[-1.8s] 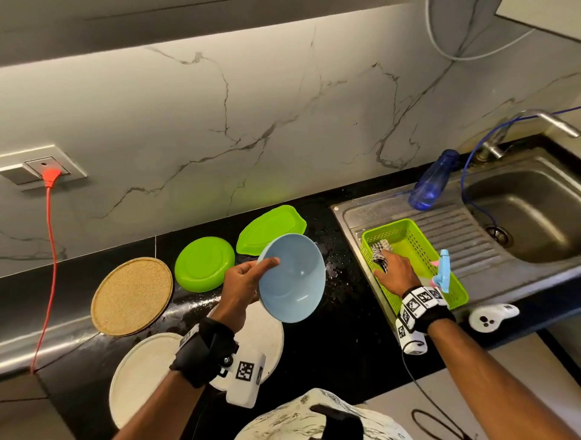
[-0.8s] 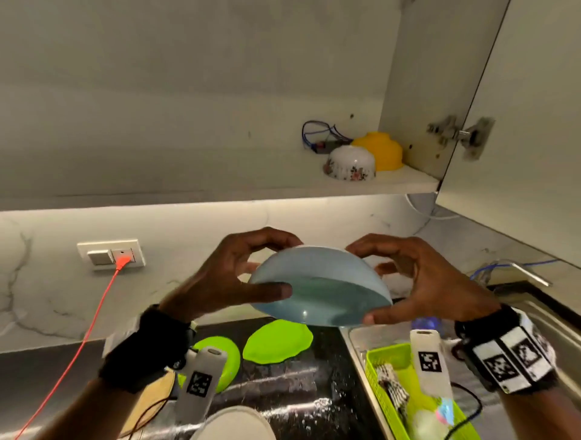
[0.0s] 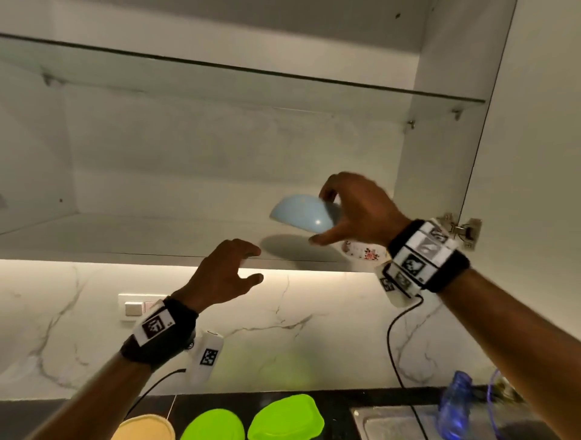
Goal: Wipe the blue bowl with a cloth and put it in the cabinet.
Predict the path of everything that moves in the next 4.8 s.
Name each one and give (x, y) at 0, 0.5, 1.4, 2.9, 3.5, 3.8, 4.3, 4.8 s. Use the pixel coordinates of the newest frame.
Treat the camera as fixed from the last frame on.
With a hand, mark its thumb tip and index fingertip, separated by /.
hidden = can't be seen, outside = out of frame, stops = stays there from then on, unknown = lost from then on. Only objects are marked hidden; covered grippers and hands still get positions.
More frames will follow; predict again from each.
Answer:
light blue bowl: (306, 214) (294, 241) (302, 234) (317, 235) (317, 233) (312, 231) (308, 233) (308, 233)
left hand: (261, 276)/(260, 250) (256, 282)/(257, 257) (256, 252)/(264, 246) (260, 252)/(264, 248) (262, 250)/(266, 247) (259, 247)/(265, 246) (269, 256)/(272, 251) (298, 423)/(304, 423)
right hand: (311, 245)/(325, 202) (301, 271)/(304, 230) (299, 216)/(299, 214) (320, 201)/(321, 218) (316, 218)/(330, 229) (312, 222)/(319, 235) (317, 231)/(317, 233) (344, 411)/(351, 430)

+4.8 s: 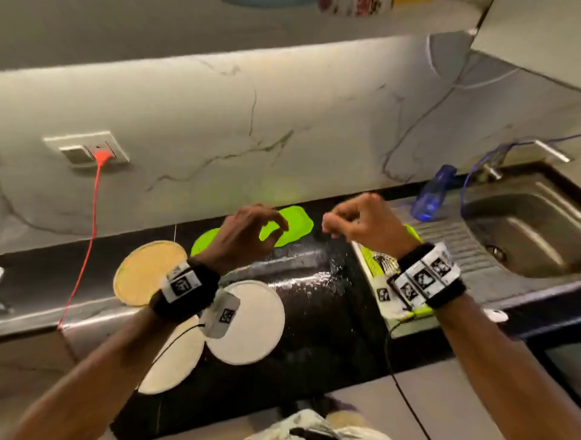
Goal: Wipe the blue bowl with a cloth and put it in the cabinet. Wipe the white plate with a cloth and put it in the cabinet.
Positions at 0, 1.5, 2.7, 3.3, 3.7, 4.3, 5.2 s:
white speckled plate: (243, 322) (235, 315) (300, 247) (307, 246) (299, 233) (304, 238) (307, 227)
black and white checkered cloth: (385, 263) (385, 263) (382, 250) (382, 222) (344, 217) (314, 231) (303, 221)
left hand: (280, 232)/(286, 231) (221, 326)/(211, 312) (262, 260)/(263, 253) (269, 256)/(270, 252) (263, 243)/(265, 238) (269, 238)/(273, 234) (280, 239)/(284, 226)
right hand: (326, 216)/(333, 230) (282, 303)/(280, 308) (380, 256)/(387, 252) (389, 223)/(393, 227) (348, 210)/(348, 203) (315, 207)/(322, 198) (292, 244)/(286, 215)

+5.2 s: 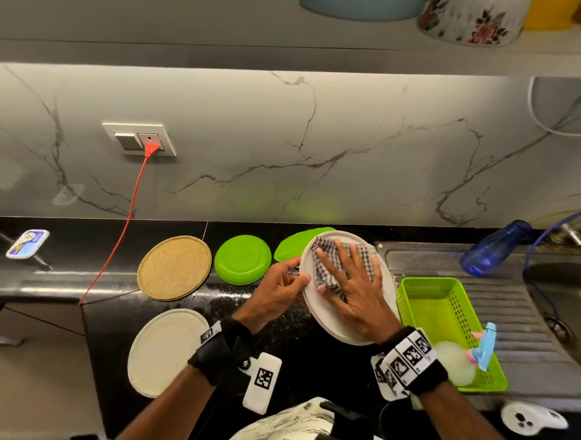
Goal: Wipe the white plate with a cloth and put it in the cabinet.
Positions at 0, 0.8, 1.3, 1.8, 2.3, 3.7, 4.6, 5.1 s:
white speckled plate: (348, 287) (335, 274) (324, 252) (314, 262) (303, 281) (318, 276) (307, 270) (314, 272)
black and white checkered cloth: (341, 264) (326, 248) (313, 241) (301, 268) (321, 313) (307, 248) (350, 312) (336, 306)
left hand: (311, 277)/(317, 261) (308, 275)/(312, 248) (297, 263)/(301, 230) (278, 240)/(291, 250) (279, 263)/(284, 260) (298, 247)/(307, 255) (270, 236)/(279, 252) (284, 237)/(294, 249)
right hand: (323, 286)/(323, 250) (317, 267)/(318, 232) (305, 259)/(304, 229) (292, 292)/(285, 258) (321, 337)/(310, 306) (298, 266)/(298, 235) (344, 344)/(326, 329) (329, 335)/(319, 304)

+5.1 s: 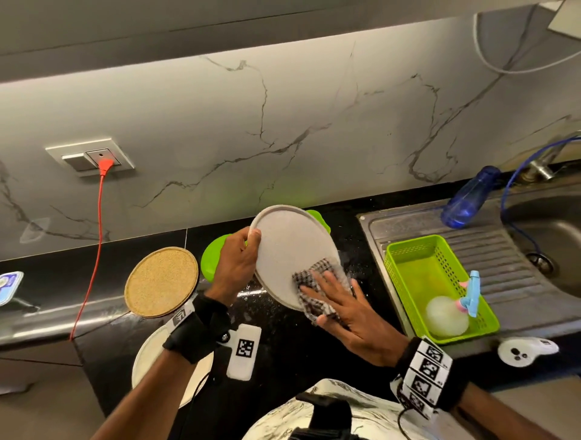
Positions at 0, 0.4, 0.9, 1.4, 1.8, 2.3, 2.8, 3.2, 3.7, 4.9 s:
white speckled plate: (295, 258) (301, 257) (313, 288) (309, 278) (301, 274) (296, 259) (306, 269) (317, 267) (319, 266) (307, 249)
black and white checkered cloth: (320, 287) (342, 254) (313, 225) (306, 224) (341, 263) (322, 289) (277, 285) (294, 246) (305, 240) (352, 245)
left hand: (258, 229)/(271, 239) (257, 235)/(269, 235) (276, 243)/(283, 256) (277, 241)/(286, 249) (261, 235)/(273, 242) (250, 229)/(259, 244) (268, 235)/(268, 257) (275, 224)/(298, 245) (306, 264)/(309, 261) (279, 240)/(283, 230)
right hand: (319, 316)/(304, 288) (339, 267)/(339, 239) (312, 246)/(308, 212) (315, 241)/(301, 211) (342, 281)/(332, 253) (326, 316)/(306, 288) (279, 312)/(259, 285) (293, 265)/(280, 238) (308, 246)/(296, 225) (345, 249)/(355, 227)

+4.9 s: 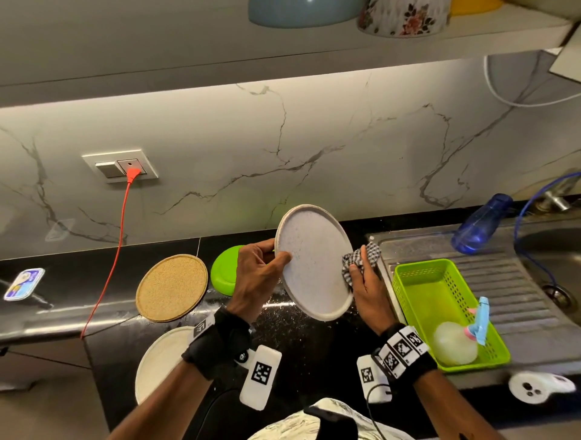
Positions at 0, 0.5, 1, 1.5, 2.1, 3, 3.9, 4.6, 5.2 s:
white speckled plate: (315, 262) (274, 235) (336, 253) (334, 270) (320, 279) (321, 280) (320, 269) (316, 254) (324, 263)
black and white checkered cloth: (360, 263) (355, 282) (367, 232) (312, 285) (302, 288) (313, 236) (294, 241) (316, 241) (337, 226)
left hand: (289, 253)/(294, 243) (249, 240)/(244, 228) (286, 246)/(292, 257) (291, 251)/(314, 260) (273, 245)/(307, 256) (308, 283)/(310, 252) (305, 280)/(304, 247) (295, 268)/(298, 237) (291, 242)/(310, 241)
right hand: (352, 266)/(363, 246) (349, 274)/(355, 252) (350, 243)/(355, 228) (316, 307)/(302, 270) (299, 318)/(292, 274) (312, 248)/(305, 217) (305, 258)/(290, 224) (331, 260)/(316, 225) (342, 236)/(342, 202)

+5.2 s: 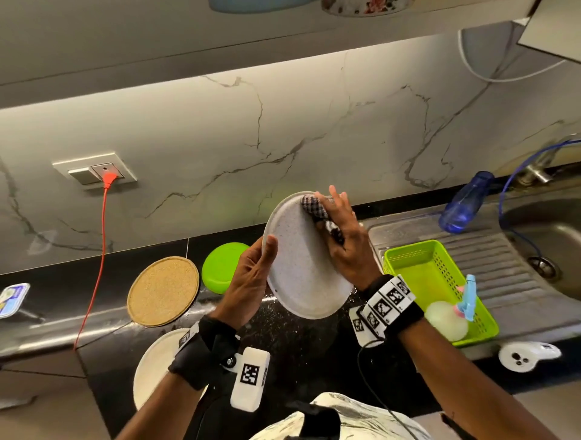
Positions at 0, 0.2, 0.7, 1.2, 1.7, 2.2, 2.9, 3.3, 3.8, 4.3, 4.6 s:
white speckled plate: (309, 255) (307, 252) (305, 247) (299, 241) (299, 238) (314, 269) (314, 287) (296, 265) (305, 252) (298, 252) (320, 275)
black and white checkered cloth: (321, 217) (291, 245) (282, 268) (299, 282) (302, 281) (312, 281) (325, 279) (331, 296) (350, 261) (314, 276) (330, 238)
left hand: (273, 237)/(294, 234) (257, 232)/(288, 230) (267, 227)/(293, 235) (258, 226)/(272, 222) (259, 228)/(270, 221) (289, 260)/(296, 246) (285, 280)/(289, 255) (269, 269)/(262, 250) (273, 260)/(269, 236) (271, 260)/(263, 232) (297, 280)/(297, 249)
right hand: (326, 226)/(324, 192) (297, 266)/(284, 229) (290, 290)/(266, 258) (304, 301)/(280, 272) (307, 300)/(284, 270) (322, 299)/(306, 263) (329, 290)/(319, 258) (338, 311)/(326, 279) (349, 271)/(350, 243) (317, 286)/(314, 254) (326, 244)/(330, 217)

